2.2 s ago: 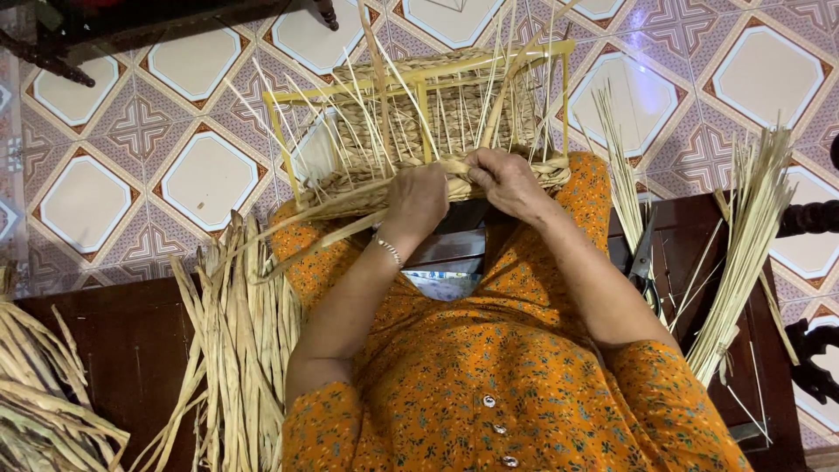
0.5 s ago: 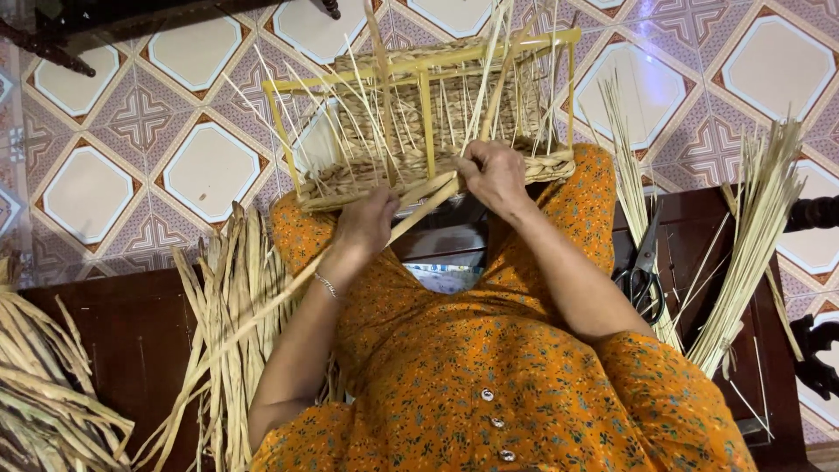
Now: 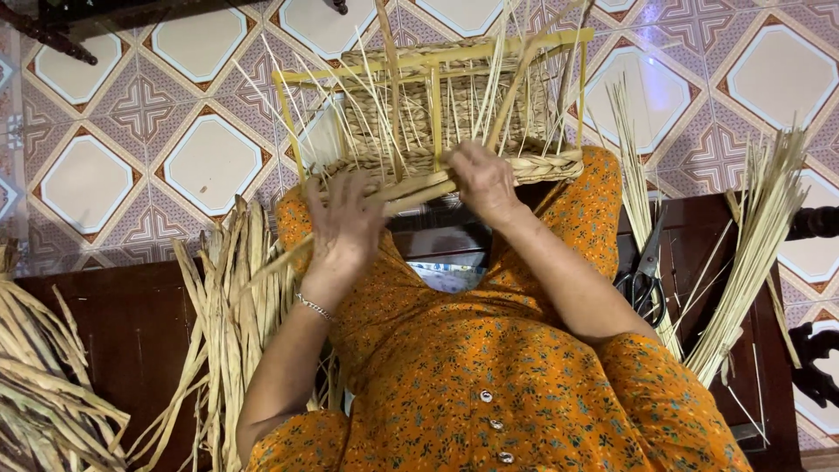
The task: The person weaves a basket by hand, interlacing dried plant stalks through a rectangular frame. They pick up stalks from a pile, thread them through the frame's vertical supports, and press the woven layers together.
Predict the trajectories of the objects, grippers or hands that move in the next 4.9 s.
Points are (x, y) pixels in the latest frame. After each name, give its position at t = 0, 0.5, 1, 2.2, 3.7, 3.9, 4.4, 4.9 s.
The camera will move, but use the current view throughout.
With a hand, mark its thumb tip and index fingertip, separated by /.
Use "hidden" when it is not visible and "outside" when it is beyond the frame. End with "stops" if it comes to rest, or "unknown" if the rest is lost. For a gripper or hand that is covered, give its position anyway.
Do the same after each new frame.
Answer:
rectangular woven basket with yellow frame: (435, 115) (436, 123) (435, 126) (429, 115) (447, 119) (454, 119) stops
left hand: (378, 212)/(373, 213) (432, 161)/(434, 154) (438, 141)/(426, 128) (354, 167)/(365, 170) (361, 230)/(343, 248) (378, 249)/(374, 231) (417, 177)/(419, 179) (434, 157)/(419, 172)
right hand: (446, 157)/(445, 157) (456, 154)/(464, 128) (432, 180)/(440, 176) (433, 165)/(441, 147) (481, 180)/(470, 168) (447, 178)/(438, 166) (446, 174)/(446, 172) (449, 180)/(452, 178)

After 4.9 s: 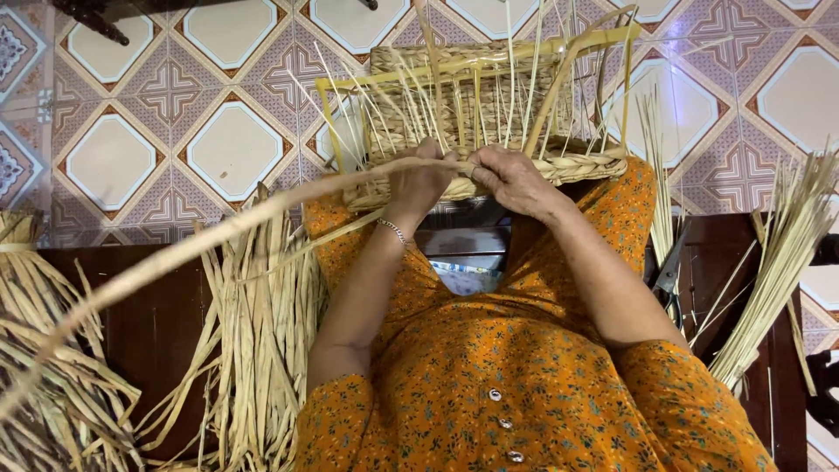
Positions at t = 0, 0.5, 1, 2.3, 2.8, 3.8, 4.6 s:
left hand: (455, 152)/(438, 167) (475, 222)/(474, 212) (392, 192)/(406, 181) (433, 164)/(432, 170) (402, 195)/(404, 181) (383, 207)/(389, 212) (382, 187)/(382, 184)
right hand: (469, 176)/(472, 174) (459, 166)/(459, 168) (467, 156)/(468, 169) (464, 168)/(462, 164) (449, 180)/(443, 173) (442, 159)/(454, 172) (435, 191)/(427, 172)

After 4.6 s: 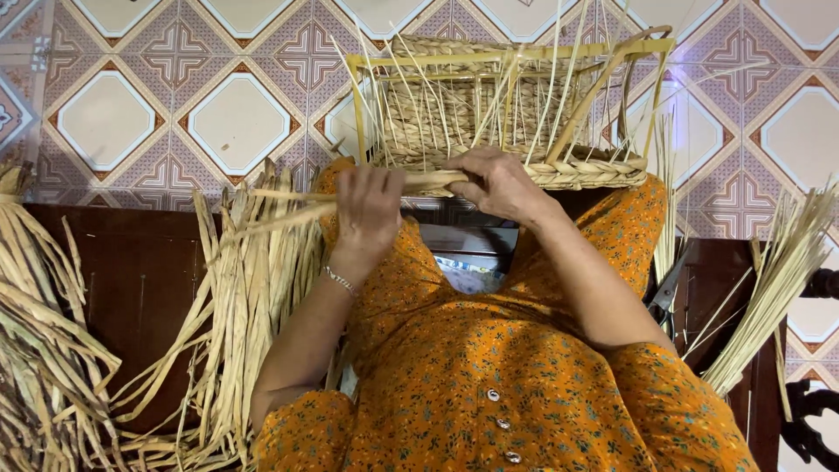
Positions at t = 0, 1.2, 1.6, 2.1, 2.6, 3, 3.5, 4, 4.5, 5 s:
left hand: (399, 177)/(399, 174) (442, 207)/(440, 183) (400, 176)/(399, 175) (424, 188)/(421, 180) (413, 155)/(410, 147) (420, 176)/(421, 172) (401, 200)/(413, 219) (383, 166)/(386, 169) (441, 150)/(428, 167) (446, 230)/(446, 210)
right hand: (453, 187)/(447, 167) (466, 164)/(453, 175) (446, 170)/(451, 171) (446, 167)/(445, 161) (450, 171)/(445, 168) (447, 170)/(448, 169) (442, 152)/(455, 121) (433, 186)/(427, 165) (446, 173)/(442, 172) (433, 168)/(436, 163)

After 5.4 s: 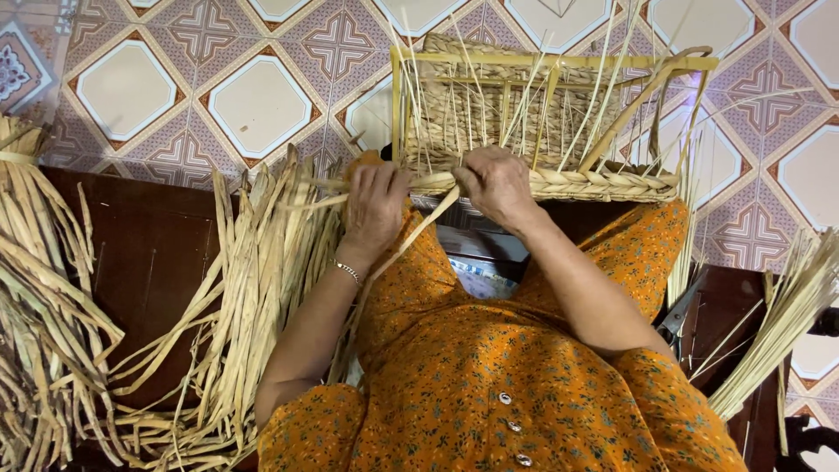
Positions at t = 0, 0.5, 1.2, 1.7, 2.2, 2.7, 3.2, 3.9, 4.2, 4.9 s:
long dried plant stalk: hidden hidden hidden hidden hidden hidden (272, 204) (299, 188) (292, 190) (302, 194)
left hand: (407, 181)/(405, 174) (434, 212)/(419, 184) (428, 158)/(432, 166) (411, 171)/(403, 166) (375, 173)/(370, 169) (319, 183)/(306, 185) (277, 132)/(269, 126) (441, 178)/(436, 176) (442, 176)/(440, 178) (403, 181)/(397, 175)
right hand: (457, 167)/(467, 180) (462, 153)/(457, 143) (454, 170)/(450, 169) (450, 181)/(446, 165) (450, 156)/(454, 161) (453, 160)/(458, 162) (449, 173)/(453, 169) (451, 185)/(459, 188) (452, 174)/(461, 175) (441, 176)/(432, 163)

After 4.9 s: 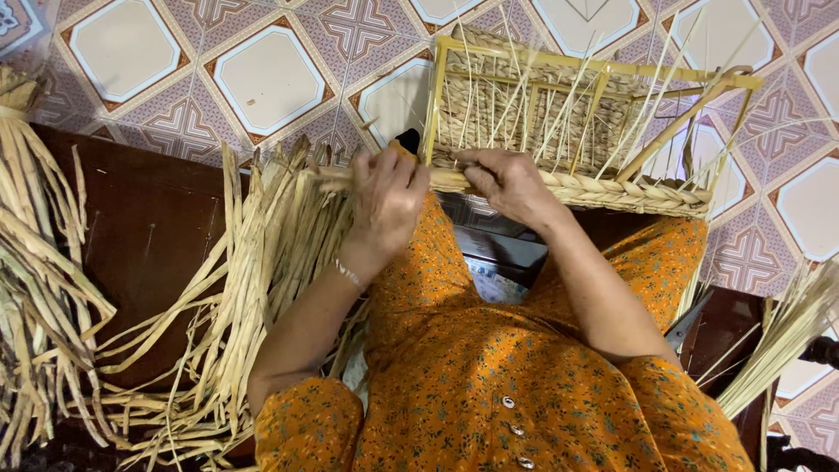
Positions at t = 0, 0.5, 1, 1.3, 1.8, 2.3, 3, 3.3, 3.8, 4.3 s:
long dried plant stalk: (321, 176) (315, 180) (317, 204) (320, 195) (314, 195) (370, 189) outside outside (473, 36) (475, 77)
left hand: (426, 173)/(422, 168) (449, 160)/(449, 169) (463, 181)/(463, 181) (429, 171)/(419, 173) (394, 202)/(391, 199) (355, 98)/(359, 100) (478, 49)/(478, 19) (417, 111)/(415, 113) (434, 134)/(431, 117) (441, 149)/(441, 127)
right hand: (465, 173)/(458, 159) (469, 171)/(473, 169) (470, 158)/(465, 169) (463, 156)/(469, 176) (451, 155)/(451, 154) (448, 168)/(449, 161) (459, 153)/(468, 124) (458, 151)/(456, 135) (443, 168)/(438, 158) (441, 185)/(438, 175)

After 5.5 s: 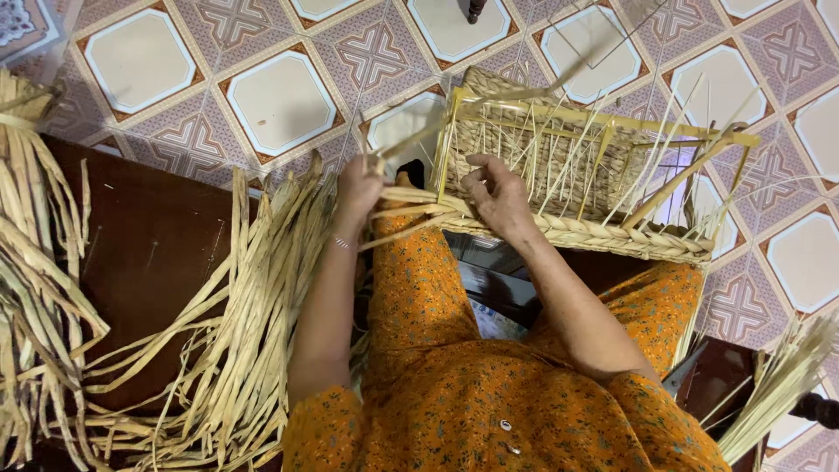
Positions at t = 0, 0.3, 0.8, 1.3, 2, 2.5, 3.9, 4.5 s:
rectangular woven basket with yellow frame: (593, 170) (591, 160) (587, 153) (589, 156) (586, 159) (582, 155) (576, 152) (572, 161)
long dried plant stalk: (400, 147) (356, 137) (341, 172) (322, 176) (403, 188) (380, 261) (409, 254) (420, 280)
left hand: (381, 172)/(382, 160) (346, 150)/(338, 141) (338, 150)/(326, 167) (418, 190)/(404, 195) (431, 193)/(411, 200) (448, 243)/(446, 232) (423, 180)/(421, 182) (426, 178)/(432, 176)
right hand: (467, 181)/(467, 163) (453, 184)/(450, 179) (448, 190)/(445, 187) (435, 173)/(448, 180) (455, 184)/(452, 198) (451, 201)/(456, 205) (444, 200)/(451, 196) (447, 198)/(454, 183)

